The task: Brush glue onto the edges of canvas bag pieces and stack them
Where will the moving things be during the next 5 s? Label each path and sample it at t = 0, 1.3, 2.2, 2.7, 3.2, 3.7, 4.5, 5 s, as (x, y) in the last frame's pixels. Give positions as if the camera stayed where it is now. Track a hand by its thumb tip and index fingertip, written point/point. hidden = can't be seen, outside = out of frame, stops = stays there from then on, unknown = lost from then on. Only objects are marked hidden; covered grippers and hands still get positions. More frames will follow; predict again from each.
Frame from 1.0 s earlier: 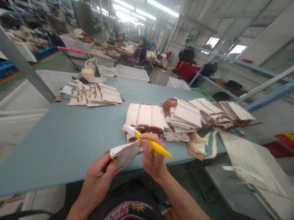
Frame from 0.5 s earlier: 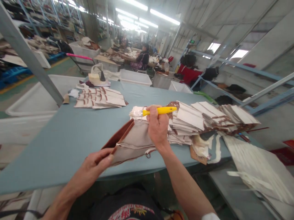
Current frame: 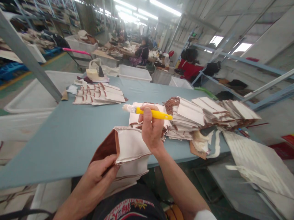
yellow-handled glue brush: (147, 112) (153, 154) (145, 143) (145, 126) (141, 113) (134, 145) (131, 153) (143, 131)
cream canvas bag piece with brown trim: (126, 155) (123, 149) (126, 164) (129, 162) (128, 149) (111, 165) (112, 155) (127, 155)
left hand: (119, 163)/(123, 168) (120, 155)/(120, 164) (123, 149)/(125, 147) (122, 148)/(124, 142) (116, 156)/(120, 157) (110, 160)/(112, 166) (114, 154)/(117, 160) (121, 147)/(124, 146)
right hand: (146, 109)/(138, 112) (150, 150)/(141, 156) (140, 139)/(135, 146) (139, 127)/(133, 125) (139, 109)/(133, 112) (125, 142)/(120, 148) (124, 148)/(120, 154) (145, 125)/(138, 132)

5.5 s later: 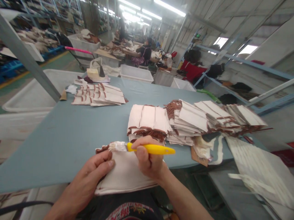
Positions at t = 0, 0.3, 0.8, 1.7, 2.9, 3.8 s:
yellow-handled glue brush: (142, 149) (139, 142) (143, 130) (124, 206) hidden (149, 147)
cream canvas bag piece with brown trim: (126, 170) (128, 170) (129, 163) (113, 168) (129, 170) (131, 157)
right hand: (139, 148)/(132, 149) (140, 140)/(132, 142) (139, 127)/(133, 130) (113, 200)/(113, 200) unknown

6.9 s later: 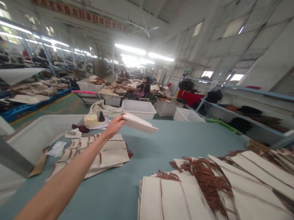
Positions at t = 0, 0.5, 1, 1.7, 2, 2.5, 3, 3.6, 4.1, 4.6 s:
cream canvas bag piece with brown trim: (139, 123) (121, 146) (122, 150) stops
cream canvas bag piece with brown trim: (170, 199) (170, 199) (170, 199) (173, 208) (177, 200) hidden hidden hidden hidden hidden
left hand: (129, 121)/(128, 119) (114, 154)/(113, 150) (108, 160)/(103, 151) outside outside unknown

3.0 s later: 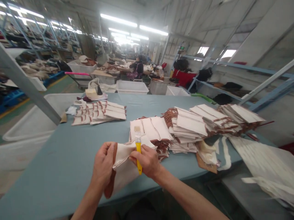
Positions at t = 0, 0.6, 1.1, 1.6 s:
yellow-handled glue brush: (139, 152) (143, 161) (200, 181) (261, 202)
cream canvas bag piece with brown trim: (127, 163) (119, 175) (167, 179) (206, 182)
left hand: (116, 141)/(116, 148) (109, 168)/(106, 172) unknown
right hand: (131, 158)/(132, 159) (128, 167)/(130, 169) unknown

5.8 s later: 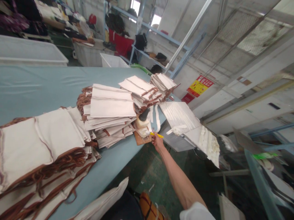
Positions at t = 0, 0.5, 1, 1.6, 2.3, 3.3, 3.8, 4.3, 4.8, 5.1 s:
yellow-handled glue brush: (155, 134) (156, 139) (157, 145) hidden hidden hidden hidden hidden hidden hidden

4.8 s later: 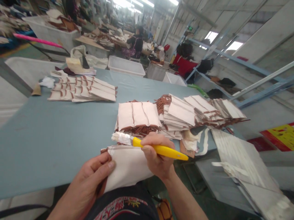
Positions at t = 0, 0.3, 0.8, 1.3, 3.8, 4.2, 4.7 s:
yellow-handled glue brush: (149, 146) (148, 161) (143, 146) (139, 132) (120, 167) (127, 152) (101, 183)
cream canvas bag piece with brown trim: (129, 167) (123, 168) (117, 169) (116, 162) (95, 167) (64, 157) (81, 154)
left hand: (121, 165)/(124, 155) (113, 162)/(115, 158) (105, 165)/(112, 160) (104, 170)/(108, 163) (86, 161)/(93, 152) (72, 167)/(78, 170) (75, 179)/(81, 171)
right hand: (142, 148)/(137, 151) (132, 166)/(132, 165) (136, 144)/(130, 141) (132, 132)/(125, 129) (116, 182)/(109, 166) (128, 154)/(116, 155) (92, 182)/(88, 184)

